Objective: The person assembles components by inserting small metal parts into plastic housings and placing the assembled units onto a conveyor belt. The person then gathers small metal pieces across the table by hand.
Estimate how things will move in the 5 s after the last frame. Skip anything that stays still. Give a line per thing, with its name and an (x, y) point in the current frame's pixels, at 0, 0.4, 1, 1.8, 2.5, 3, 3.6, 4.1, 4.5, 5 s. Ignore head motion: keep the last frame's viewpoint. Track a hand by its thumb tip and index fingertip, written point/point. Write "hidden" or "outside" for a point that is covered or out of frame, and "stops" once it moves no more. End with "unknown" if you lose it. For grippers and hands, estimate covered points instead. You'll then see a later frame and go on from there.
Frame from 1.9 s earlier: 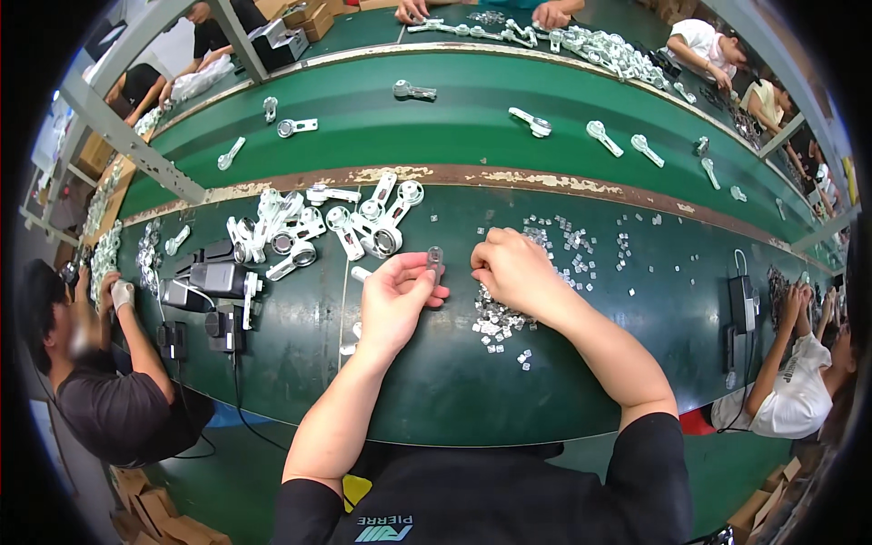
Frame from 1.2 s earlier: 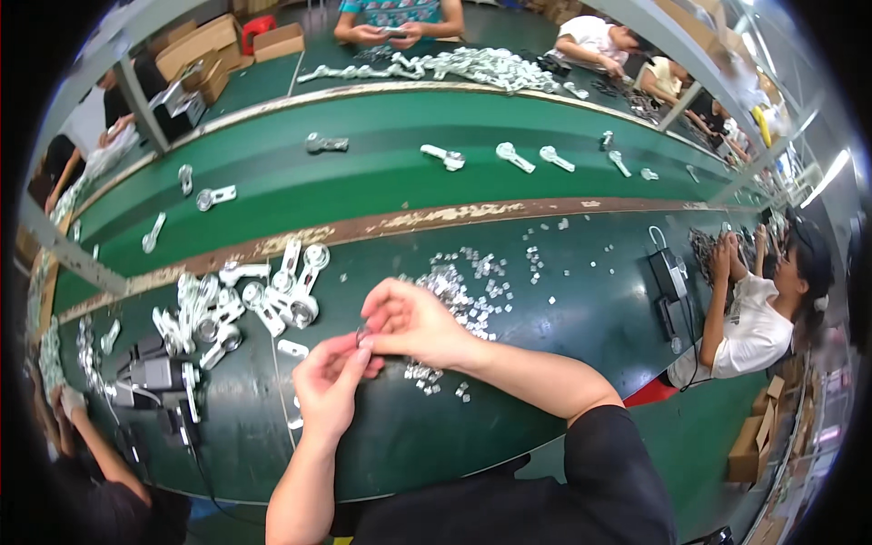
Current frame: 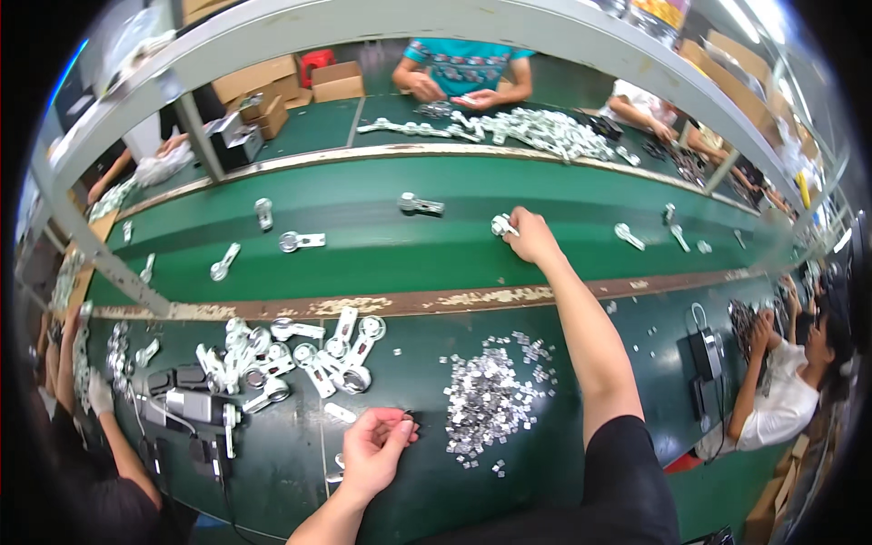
white plastic housing with round head: (510, 228) (379, 366) (391, 361) stops
white plastic housing with round head: (501, 225) (339, 383) (350, 467) (373, 428) (381, 423) (477, 294) (553, 259) (595, 239) stops
thin oblong metal plate: (409, 420) (406, 397) (413, 394) (422, 391) hidden hidden hidden hidden hidden hidden
thin oblong metal plate: (339, 413) (339, 413) (339, 413) (339, 413) (339, 413) (342, 413) (344, 413) (373, 408) (384, 398) (395, 411)
left hand: (408, 424)/(405, 415) (404, 408)/(405, 400) (406, 376)/(409, 373) (411, 391)/(423, 387) (400, 392)/(418, 396) (344, 387)/(316, 357) (334, 414)/(334, 402) (374, 416)/(368, 404) (389, 409)/(384, 390) (395, 420)/(391, 403)
right hand: (507, 237)/(513, 224) (393, 369)/(392, 348) (431, 358)/(435, 307) (420, 390)/(411, 342) (413, 387)/(416, 331) (488, 286)/(495, 252) (546, 238)/(549, 218) (452, 345)/(453, 339) (413, 391)/(411, 385) (398, 414)/(392, 385)

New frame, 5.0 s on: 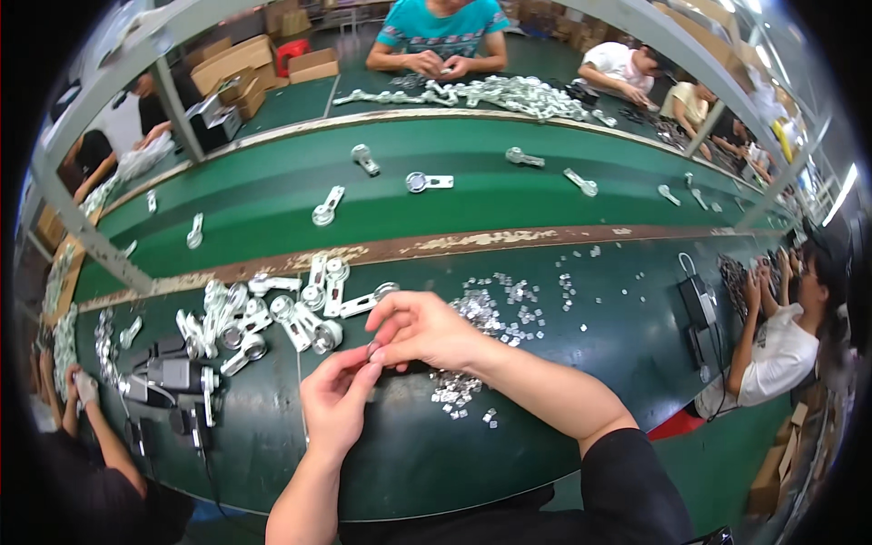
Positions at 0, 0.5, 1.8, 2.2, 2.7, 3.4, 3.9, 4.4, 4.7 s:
white plastic housing with round head: (523, 158) (523, 158) (362, 282) (358, 355) stops
white plastic housing with round head: (428, 181) (428, 181) (354, 280) (341, 327) stops
white plastic housing with round head: (365, 159) (365, 159) (365, 159) (365, 159) (365, 159) (352, 212) (393, 218) (205, 426) (96, 419)
thin oblong metal plate: (373, 353) (362, 366) (398, 359) hidden hidden hidden hidden hidden hidden
left hand: (376, 367)/(371, 349) (372, 370)/(369, 361) (396, 369)/(391, 360) (420, 380)/(415, 372) (447, 395)/(444, 389) (428, 365)/(422, 354) (430, 338)/(427, 325) (442, 354)/(436, 344) (390, 350)/(390, 353)
right hand: (378, 358)/(371, 329) (546, 165)/(547, 148) (386, 284)/(382, 257) (397, 165)/(411, 154) (388, 194)/(396, 143) (424, 195)/(410, 167) (432, 189)/(432, 173) (322, 278)/(316, 263) (328, 295)/(310, 260)

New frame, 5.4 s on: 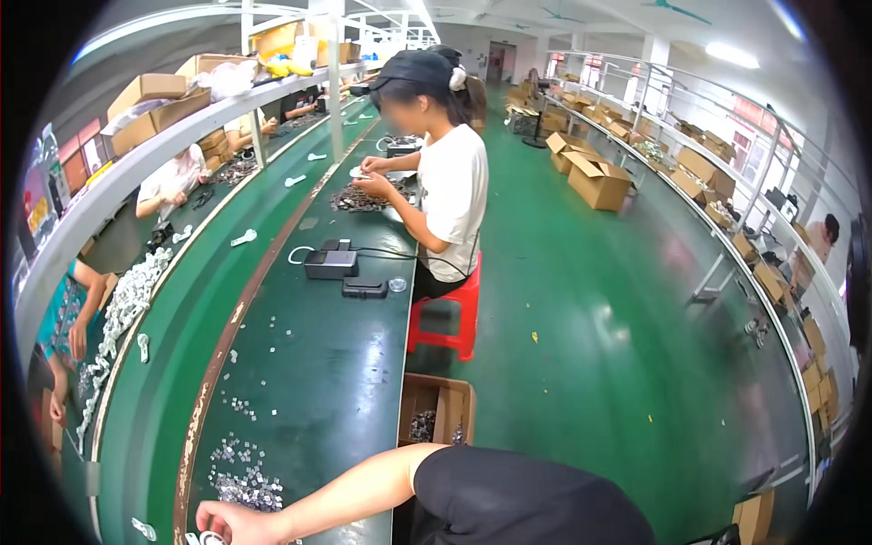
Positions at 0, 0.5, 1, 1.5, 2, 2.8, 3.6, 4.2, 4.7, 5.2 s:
white plastic housing with round head: (210, 538) (203, 523) (196, 503) outside outside outside (163, 395) (151, 404) stops
left hand: outside (262, 486)/(258, 477) outside outside outside/(280, 541) outside/(281, 543) outside outside outside outside
right hand: outside/(202, 524) (206, 510)/(183, 491) (228, 527)/(188, 492) (254, 537)/(221, 512) outside/(229, 523) (256, 544)/(217, 517) (173, 387)/(153, 376) (281, 532)/(273, 533) outside outside/(222, 540)

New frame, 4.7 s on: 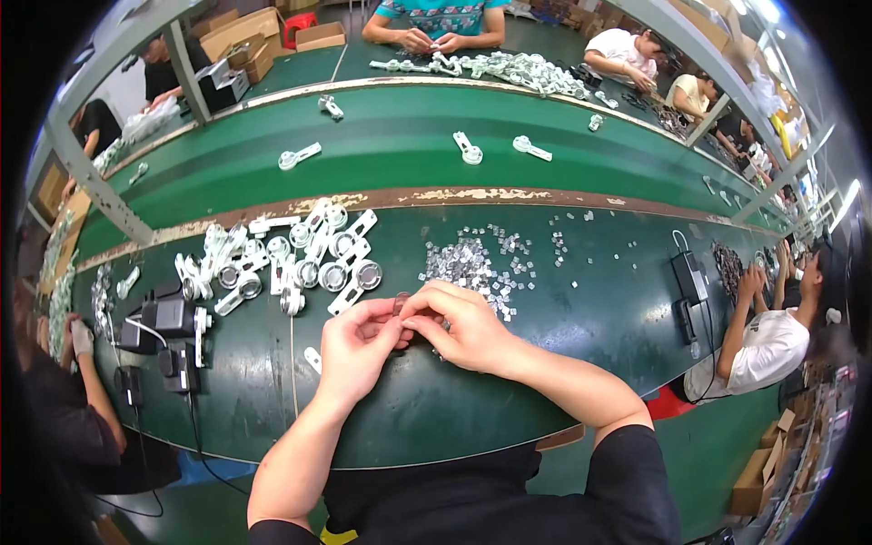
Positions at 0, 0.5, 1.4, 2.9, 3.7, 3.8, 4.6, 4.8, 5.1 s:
white plastic housing with round head: (467, 147) (467, 147) (373, 269) (499, 138) (555, 145) stops
thin oblong metal plate: (401, 305) (370, 308) hidden hidden hidden hidden hidden hidden hidden
thin oblong metal plate: (313, 360) (313, 360) (313, 360) (313, 360) (312, 354) (317, 348) (357, 298) (355, 299) (370, 302)
left hand: (395, 318)/(398, 302) (362, 318)/(362, 305) (359, 300)/(370, 291) (296, 281)/(280, 260) (308, 363)/(308, 357) (315, 349)/(312, 339) (357, 320)/(359, 320) (363, 319)/(362, 328) (368, 329)/(356, 297)
right hand: (412, 319)/(410, 312) (386, 277)/(392, 258) (363, 277)/(369, 231) (495, 151)/(496, 126) (450, 350)/(447, 343) (449, 353)/(447, 345) (381, 287)/(374, 283) (371, 300)/(369, 290) (377, 306)/(394, 276)

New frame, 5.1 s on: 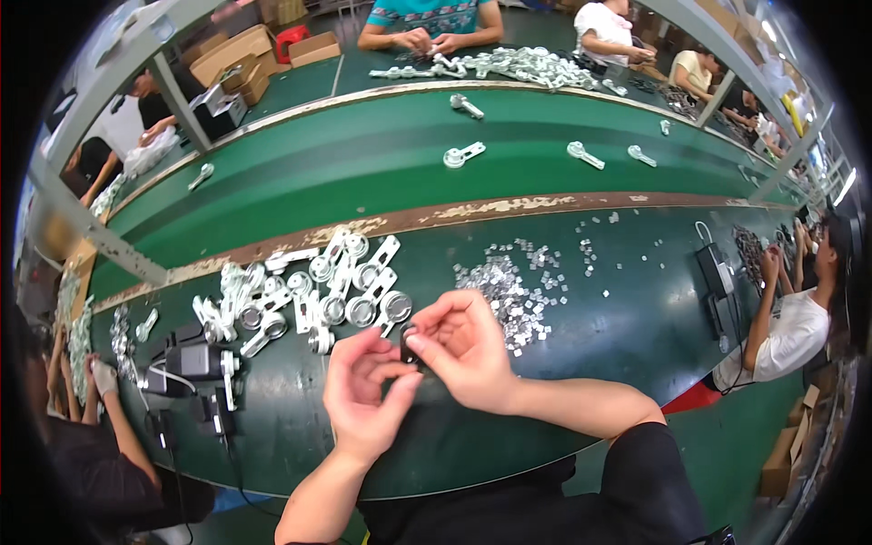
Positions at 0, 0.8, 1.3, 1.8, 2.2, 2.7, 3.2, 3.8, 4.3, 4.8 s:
white plastic housing with round head: (463, 154) (471, 168) (381, 322) (392, 329) (407, 332) (404, 322) (418, 332) (571, 157) (590, 157) (607, 157)
white plastic housing with round head: (466, 106) (466, 106) (466, 106) (466, 106) (466, 106) (466, 106) (466, 106) (466, 106) (535, 96) (534, 104)
thin oblong metal plate: (410, 347) (374, 339) (398, 330) hidden hidden hidden hidden hidden hidden hidden
left hand: (407, 367)/(392, 336) (372, 348)/(367, 333) (393, 343)/(396, 327) (392, 343)/(411, 336) (391, 359)/(392, 357) (402, 370)/(398, 347) (408, 376)/(399, 365) (448, 399)/(447, 369) (430, 382)/(427, 352) (429, 370)/(431, 348)
right hand: (415, 343)/(431, 312) (493, 170)/(464, 154) (399, 327)/(397, 275) (401, 331)/(400, 278) (387, 342)/(386, 297) (418, 314)/(406, 287) (423, 339)/(413, 298) (566, 159)/(565, 143) (557, 117)/(568, 116) (541, 128)/(551, 130)

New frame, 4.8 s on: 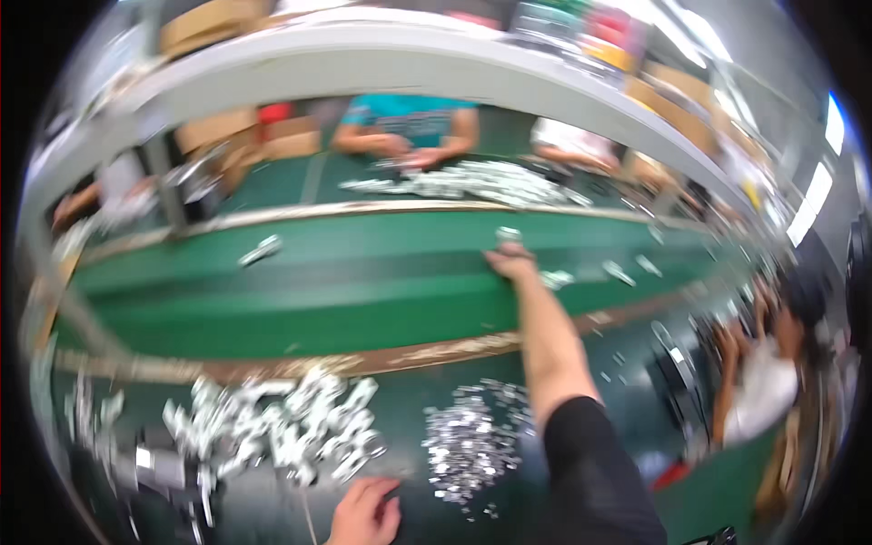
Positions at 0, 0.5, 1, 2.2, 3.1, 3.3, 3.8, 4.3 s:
white plastic housing with round head: (508, 238) (438, 306) (361, 401) hidden hidden hidden hidden hidden
white plastic housing with round head: (260, 249) (260, 249) (260, 249) (260, 249) (260, 249) (260, 249) (260, 249) (344, 266)
pile of small square metal pieces: (470, 441) (470, 441) (470, 441) (470, 441) (475, 456) (466, 461) (479, 446) (479, 446)
left hand: (404, 500)/(405, 483) (374, 491)/(379, 483) (339, 454)/(326, 421) (472, 512)/(441, 451) (482, 429)/(489, 385) (465, 447)/(468, 399) (359, 265)/(351, 241) (327, 268)/(326, 266)
right hand: (507, 246)/(517, 246) (434, 315)/(422, 303) (365, 412)/(354, 388) (582, 347)/(598, 325) (484, 435)/(492, 385) (473, 448)/(472, 400) (535, 384)/(524, 365) (502, 409)/(496, 378)

